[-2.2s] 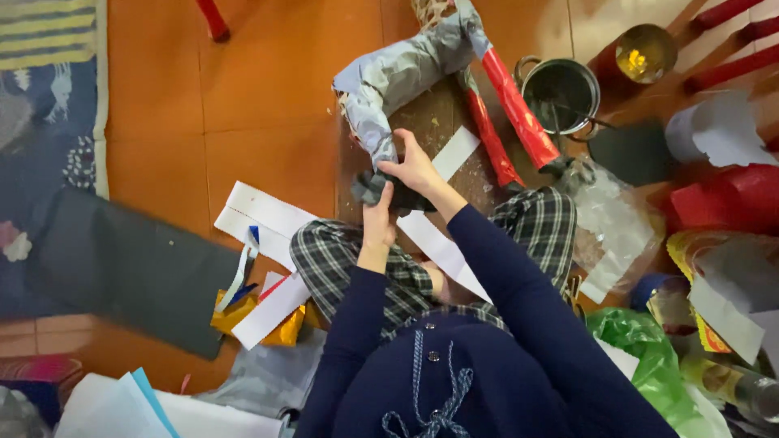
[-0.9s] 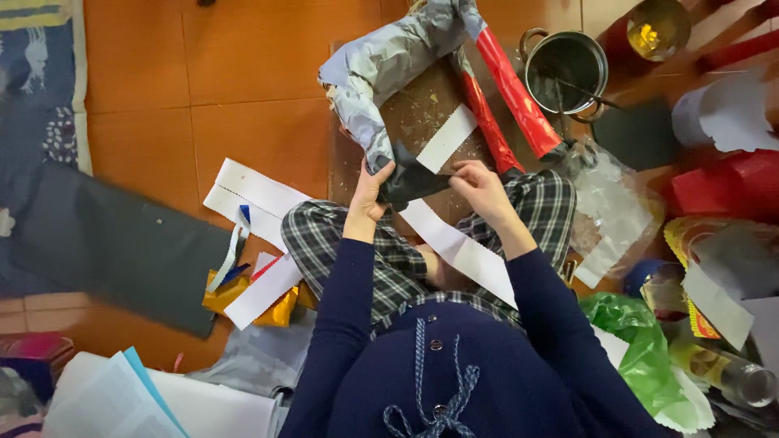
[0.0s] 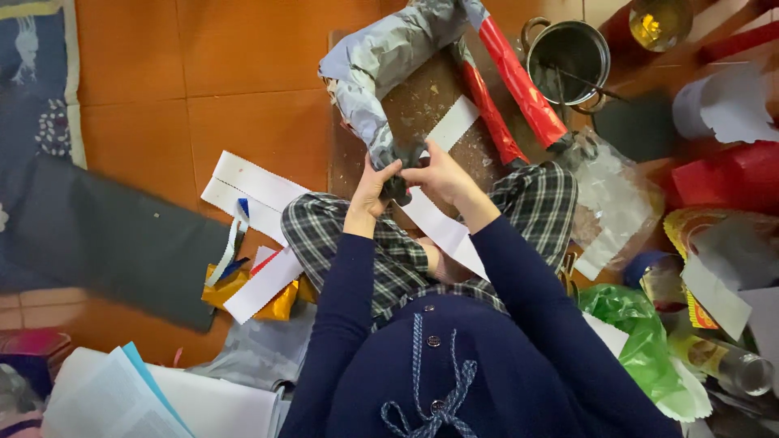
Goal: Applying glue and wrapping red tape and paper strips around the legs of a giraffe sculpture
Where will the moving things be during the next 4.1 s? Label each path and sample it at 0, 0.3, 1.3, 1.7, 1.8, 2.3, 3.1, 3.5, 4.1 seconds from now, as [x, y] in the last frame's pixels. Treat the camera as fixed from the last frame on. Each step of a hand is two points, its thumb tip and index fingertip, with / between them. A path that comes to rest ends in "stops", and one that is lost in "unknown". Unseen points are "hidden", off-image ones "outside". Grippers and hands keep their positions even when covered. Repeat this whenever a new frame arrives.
paper-covered bamboo giraffe sculpture: [392, 51] [392, 49] [397, 40] [400, 37] [399, 39] [396, 36] [394, 54] [386, 51] [385, 42]
black paper piece: [399, 180] [395, 180] [377, 172] [380, 171] [379, 171] [373, 173] [376, 199] [374, 197] [384, 183]
red paper strip with white back: [444, 234] [444, 234] [453, 225] [459, 232] [475, 244] [595, 183] [772, 63] [742, 103] outside
left hand: [406, 161]/[384, 143] [406, 161]/[383, 144] [387, 146]/[387, 143] [388, 141]/[391, 139] [386, 142]/[386, 141] [381, 146]/[381, 149] [380, 171]/[385, 161] [376, 170]/[381, 162] [376, 147]/[386, 163]
right hand: [394, 167]/[407, 150] [400, 159]/[400, 149] [412, 221]/[424, 210] [421, 224]/[423, 209] [424, 219]/[428, 207] [450, 186]/[450, 181] [553, 74]/[553, 73] [523, 52]/[540, 52] [610, 61]/[598, 39]

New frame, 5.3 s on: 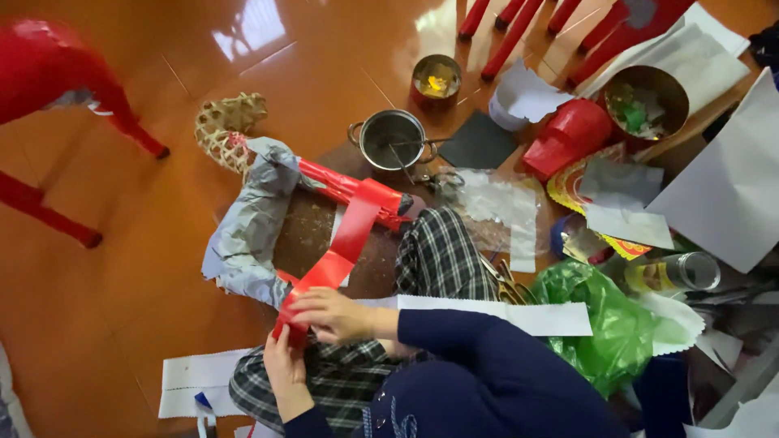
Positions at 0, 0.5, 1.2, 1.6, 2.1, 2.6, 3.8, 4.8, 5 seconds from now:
paper-covered bamboo giraffe sculpture: [256, 217] [245, 224] [239, 233] [233, 236] [231, 233] [239, 228] [251, 216] stops
red paper strip with white back: [341, 253] [338, 268] [331, 255] [329, 258] [327, 253] [330, 256] [283, 257] [313, 242] [316, 238]
left hand: [286, 325]/[283, 318] [287, 324]/[285, 322] [288, 322]/[280, 322] [291, 312]/[287, 312] [284, 304]/[292, 302] [253, 331]/[303, 309] [300, 292]/[262, 291] [297, 299]/[286, 292] [300, 297]/[283, 291]
right hand: [312, 327]/[296, 321] [316, 289]/[319, 293] [317, 283]/[319, 281] [319, 283]/[321, 278] [282, 313]/[288, 322] [269, 327]/[281, 306] [290, 276]/[300, 286] [356, 192]/[365, 175] [272, 309]/[289, 311]

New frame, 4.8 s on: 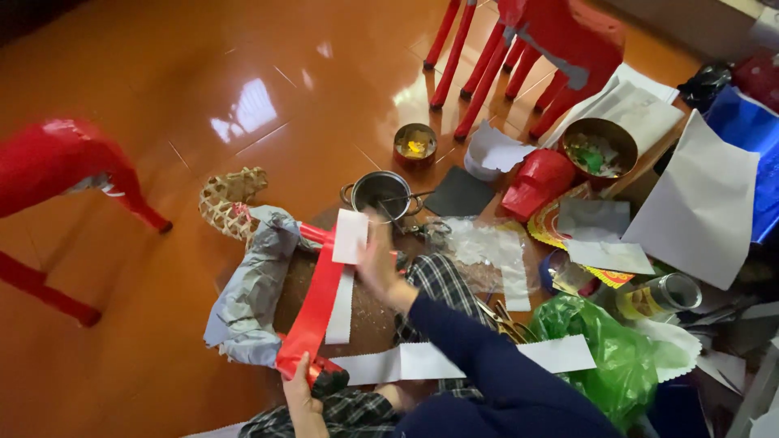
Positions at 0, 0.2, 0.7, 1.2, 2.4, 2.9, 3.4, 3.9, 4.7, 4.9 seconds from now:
red paper strip with white back: [321, 292] [323, 290] [329, 336] [213, 388] [303, 306] [312, 290] [308, 314] [290, 369] [251, 338] [268, 339]
left hand: [307, 354]/[295, 348] [310, 350]/[292, 346] [304, 364]/[276, 367] unknown
right hand: [360, 241]/[367, 224] [284, 362]/[301, 365] [278, 367]/[286, 366] [277, 384]/[265, 336] [310, 258]/[302, 261] [333, 226]/[335, 225] [266, 357]/[285, 361] [270, 357]/[273, 362] [270, 342]/[275, 346] [273, 322]/[270, 333]

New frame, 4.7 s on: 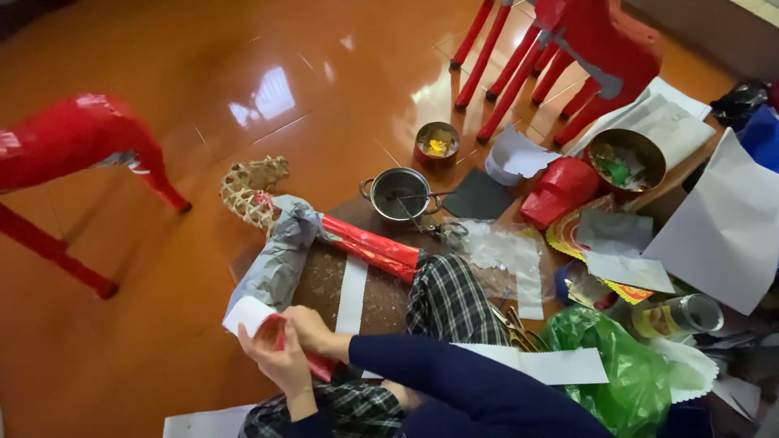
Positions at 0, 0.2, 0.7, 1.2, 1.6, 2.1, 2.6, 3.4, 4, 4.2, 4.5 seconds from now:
paper-covered bamboo giraffe sculpture: [278, 262] [277, 264] [275, 258] [274, 261] [272, 257] [262, 259] [256, 275] [251, 284] [260, 284] [256, 290] [253, 290]
black paper piece: [346, 373] [346, 373] [349, 363] [347, 361] [346, 359] [337, 359] [336, 364] [333, 365] [346, 371] [341, 378] [342, 378]
red paper strip with white back: [262, 324] [277, 327] [293, 301] [301, 325] [295, 321] [293, 312] [287, 325] [288, 348] [295, 352] [287, 350] [288, 351]
left hand: [286, 324]/[241, 329] [275, 340]/[245, 359] [292, 320]/[306, 320] [307, 320]/[307, 325] [311, 313]/[297, 319] [275, 318]/[298, 313] [294, 323]/[284, 323] [282, 335]/[288, 334] [243, 355]/[263, 347] [233, 363]/[252, 349] [225, 358]/[233, 350]
right hand: [278, 330]/[283, 333] [283, 310]/[279, 321] [307, 307]/[315, 302] [312, 366]/[319, 328] [305, 354]/[309, 317] [294, 296]/[303, 296] [301, 296]/[309, 295] [250, 332]/[274, 334] [262, 342]/[273, 333] [283, 361]/[289, 332] [289, 359]/[288, 332]

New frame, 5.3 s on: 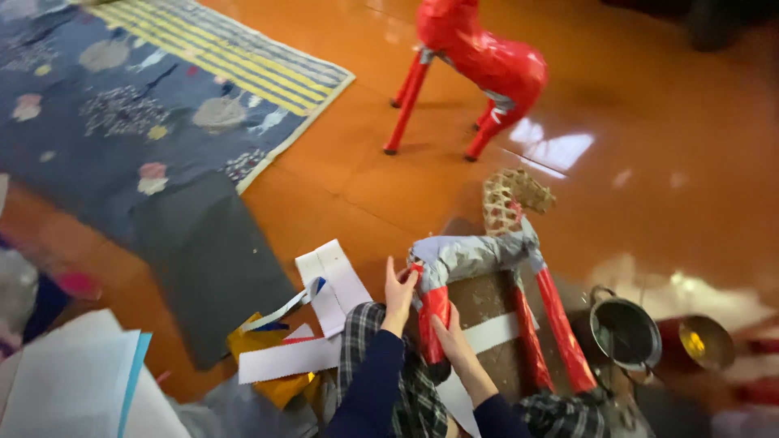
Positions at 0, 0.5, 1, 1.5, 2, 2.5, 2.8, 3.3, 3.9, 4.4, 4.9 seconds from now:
paper-covered bamboo giraffe sculpture: [469, 255] [470, 258] [464, 254] [461, 256] [464, 218] [391, 193] [395, 212] [401, 213] [394, 204] stops
black paper piece: [438, 371] [447, 375] [449, 377] [441, 372] [437, 373] [432, 374] [429, 375] [429, 365] [449, 359] stops
red paper strip with white back: [433, 310] [456, 312] [460, 315] [458, 318] [475, 304] [448, 319] [433, 305] [432, 300] [454, 302] stops
long white-backed paper strip: [456, 402] [456, 402] [456, 402] [456, 402] [456, 402] [456, 402] [456, 402] [456, 402] outside outside outside
left hand: [415, 272]/[391, 257] [416, 273]/[400, 255] [407, 270]/[400, 256] [407, 269]/[400, 254] [411, 306]/[412, 311] [377, 330]/[353, 293] [381, 316]/[362, 288] [346, 303]/[351, 284] [455, 423]/[484, 390] [446, 366]/[449, 369] outside
right hand: [434, 315]/[445, 300] [436, 317]/[448, 303] [434, 316]/[449, 303] [427, 328]/[444, 311] [426, 322]/[452, 283] [408, 357]/[438, 301] [411, 326]/[430, 293] [459, 326]/[443, 306] [440, 418]/[445, 397] outside outside

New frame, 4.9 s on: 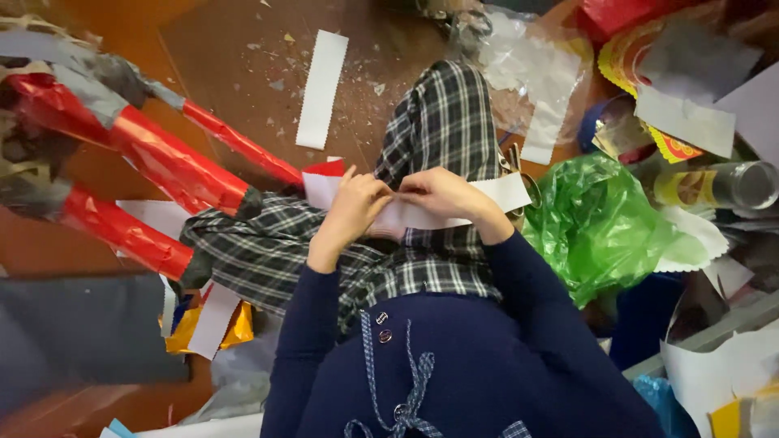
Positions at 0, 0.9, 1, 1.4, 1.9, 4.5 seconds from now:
long white-backed paper strip: [414, 204] [345, 203] [358, 177] [360, 178] [378, 157] [328, 85]
torn-off white paper strip: hidden [435, 183] [443, 179] [376, 216] [365, 232] [317, 111]
thin dark glue brush: outside outside outside outside outside [401, 17]
left hand: [392, 201]/[392, 191] [341, 188]/[346, 181] [352, 181]/[354, 170] [371, 172]/[378, 170] [381, 182]/[374, 173] [333, 153]/[311, 143]
right hand: [400, 197]/[398, 197] [393, 158]/[397, 162] [358, 207]/[361, 203] [320, 332]/[291, 320] outside/[579, 401] [421, 37]/[413, 19]

